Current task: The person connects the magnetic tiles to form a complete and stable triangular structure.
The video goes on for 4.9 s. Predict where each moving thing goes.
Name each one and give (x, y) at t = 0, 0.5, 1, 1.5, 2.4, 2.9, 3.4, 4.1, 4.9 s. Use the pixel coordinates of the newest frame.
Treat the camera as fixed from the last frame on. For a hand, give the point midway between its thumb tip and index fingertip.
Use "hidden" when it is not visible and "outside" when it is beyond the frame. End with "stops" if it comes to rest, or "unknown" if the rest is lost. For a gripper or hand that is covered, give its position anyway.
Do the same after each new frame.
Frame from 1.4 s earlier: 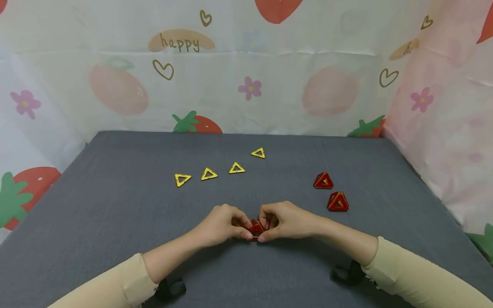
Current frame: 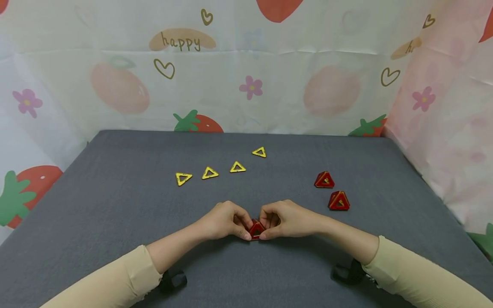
red magnetic tile pyramid: (257, 229) (258, 227) (267, 202) (288, 178) (298, 179) (298, 179) (297, 179) (293, 183) (293, 183)
left hand: (249, 229) (250, 226) (261, 201) (279, 178) (288, 177) (288, 177) (287, 174) (214, 152) (183, 174)
right hand: (259, 228) (259, 225) (267, 202) (287, 177) (296, 176) (296, 177) (294, 172) (279, 156) (258, 143)

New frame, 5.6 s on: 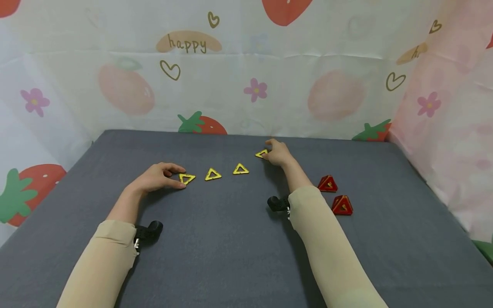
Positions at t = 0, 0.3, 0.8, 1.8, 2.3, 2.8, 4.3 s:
yellow and red triangular tile: (186, 179) (187, 178) (186, 179) (189, 175) (231, 199) (252, 229) (254, 231)
left hand: (188, 176) (188, 176) (187, 178) (191, 169) (230, 191) (252, 219) (250, 225)

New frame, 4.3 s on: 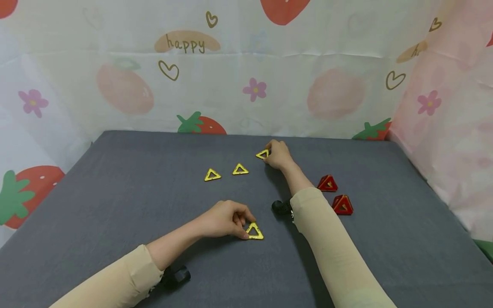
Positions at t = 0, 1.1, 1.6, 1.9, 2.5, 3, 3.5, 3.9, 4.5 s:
yellow and red triangular tile: (263, 155) (253, 165) (264, 203) (267, 216) (265, 226) stops
right hand: (261, 153) (249, 162) (259, 197) (261, 209) (260, 218) (255, 223) stops

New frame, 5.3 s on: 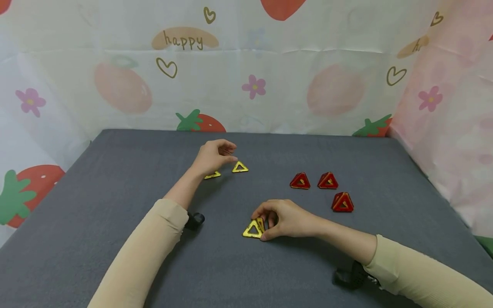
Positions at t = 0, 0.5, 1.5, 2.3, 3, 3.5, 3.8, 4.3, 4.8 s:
yellow and red triangular tile: (240, 168) (240, 168) (241, 167) (242, 169) (240, 180) (241, 206) (241, 218) (243, 223) (244, 223)
left hand: (235, 155) (237, 160) (238, 164) (241, 162) (238, 175) (239, 198) (240, 209) (241, 214) (244, 215)

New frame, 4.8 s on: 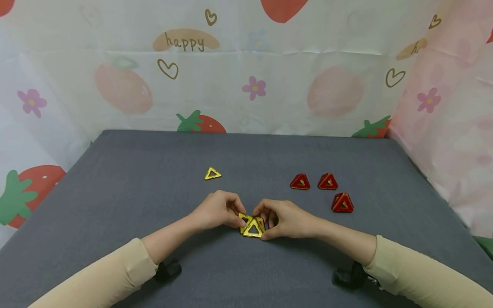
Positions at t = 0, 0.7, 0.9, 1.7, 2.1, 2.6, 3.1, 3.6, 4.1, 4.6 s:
left hand: (244, 215) (247, 222) (247, 222) (248, 224) (247, 224) (248, 223) (246, 222) (236, 203) (210, 166) (209, 166)

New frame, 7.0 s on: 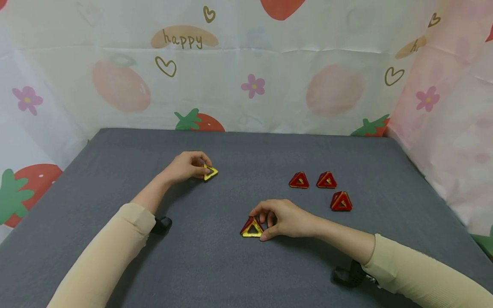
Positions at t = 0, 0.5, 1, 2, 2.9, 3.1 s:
yellow and red triangular tile: (210, 172) (224, 181) (238, 193) (252, 226) stops
left hand: (211, 168) (223, 178) (234, 188) (251, 217) stops

